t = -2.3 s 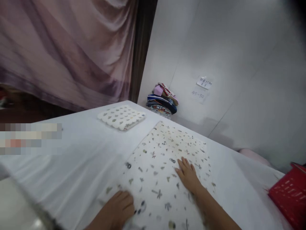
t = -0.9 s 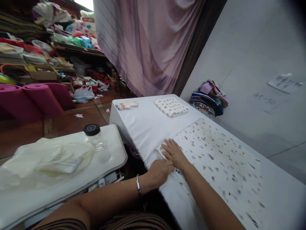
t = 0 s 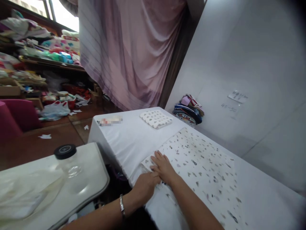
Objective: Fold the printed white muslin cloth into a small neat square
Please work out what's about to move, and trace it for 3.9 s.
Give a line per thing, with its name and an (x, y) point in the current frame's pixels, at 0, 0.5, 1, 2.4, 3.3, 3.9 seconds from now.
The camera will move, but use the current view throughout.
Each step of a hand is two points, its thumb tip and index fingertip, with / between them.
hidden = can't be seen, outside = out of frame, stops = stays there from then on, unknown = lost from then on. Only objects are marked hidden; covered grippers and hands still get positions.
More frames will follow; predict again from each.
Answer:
left hand: (155, 180)/(159, 185) (157, 180)/(157, 186) (159, 184)/(158, 186) (155, 176)/(159, 181) (156, 174)/(159, 177) (155, 174)/(159, 176)
right hand: (153, 167)/(152, 157) (160, 159)/(162, 151) (163, 148)/(167, 143) (186, 206)/(181, 194) outside outside

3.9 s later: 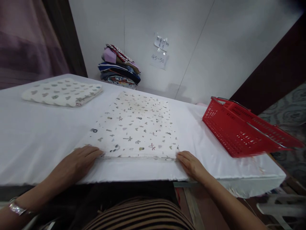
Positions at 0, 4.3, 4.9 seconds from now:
left hand: (93, 158)/(102, 155) (59, 138)/(63, 136) (92, 99)/(91, 99)

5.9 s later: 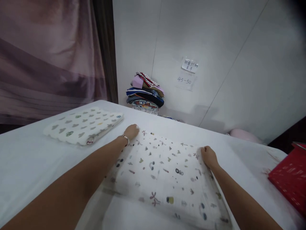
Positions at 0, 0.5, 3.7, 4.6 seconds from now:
printed white muslin cloth: (165, 171) (164, 172) (143, 190) (150, 181)
left hand: (137, 130)/(138, 129) (138, 131)/(136, 129) (136, 146)/(131, 141) (121, 161)/(125, 150)
right hand: (203, 148)/(202, 149) (201, 150)/(201, 151) (190, 222)/(193, 228) unknown

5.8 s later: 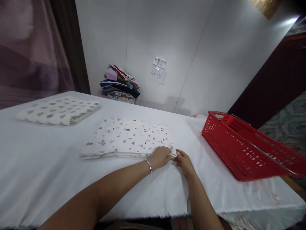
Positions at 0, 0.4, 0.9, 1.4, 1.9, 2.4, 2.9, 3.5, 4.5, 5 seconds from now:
printed white muslin cloth: (133, 137) (133, 137) (135, 139) (139, 142) (135, 140) (135, 132) (135, 129) (133, 133) (135, 138) (134, 138)
left hand: (170, 156)/(170, 155) (170, 155)/(170, 155) (149, 155)/(154, 153) (102, 154)/(111, 150) (96, 153)/(105, 151) (107, 105)/(107, 106) (120, 87)/(118, 87) (108, 105)/(110, 105) (92, 153)/(99, 152) (119, 153)/(126, 152)
right hand: (175, 153)/(176, 150) (175, 156)/(173, 148) (175, 156)/(172, 152) (173, 158)/(171, 154) (172, 154)/(169, 154) (171, 111)/(170, 113) (166, 96)/(166, 96) (170, 113)/(169, 114) (170, 156)/(168, 155) (168, 156)/(163, 153)

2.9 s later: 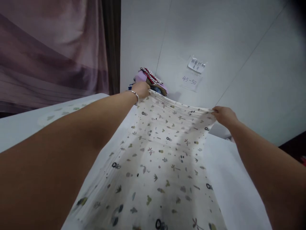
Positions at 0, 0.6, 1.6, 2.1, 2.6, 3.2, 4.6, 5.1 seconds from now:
printed white muslin cloth: (160, 157) (160, 178) (163, 191) (161, 189) (161, 187) (162, 191) (161, 191) (160, 190)
left hand: (150, 94)/(148, 93) (131, 122)/(134, 121) (89, 214)/(103, 206) (132, 223)/(144, 221) outside outside outside outside
right hand: (214, 113)/(212, 112) (228, 150)/(224, 148) outside outside outside outside outside outside

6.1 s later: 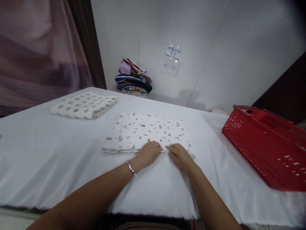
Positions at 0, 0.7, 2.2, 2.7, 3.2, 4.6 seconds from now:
printed white muslin cloth: (150, 132) (147, 133) (147, 133) (149, 135) (154, 138) (154, 139)
left hand: (161, 152)/(161, 153) (161, 151)/(162, 153) (154, 152)/(162, 154) (158, 154)/(161, 154) (138, 156)/(141, 152) (125, 150)/(127, 152)
right hand: (173, 152)/(166, 149) (192, 151)/(195, 158) (192, 150)/(195, 151) (175, 153)/(175, 145) (168, 155)/(168, 145) (139, 147)/(137, 149)

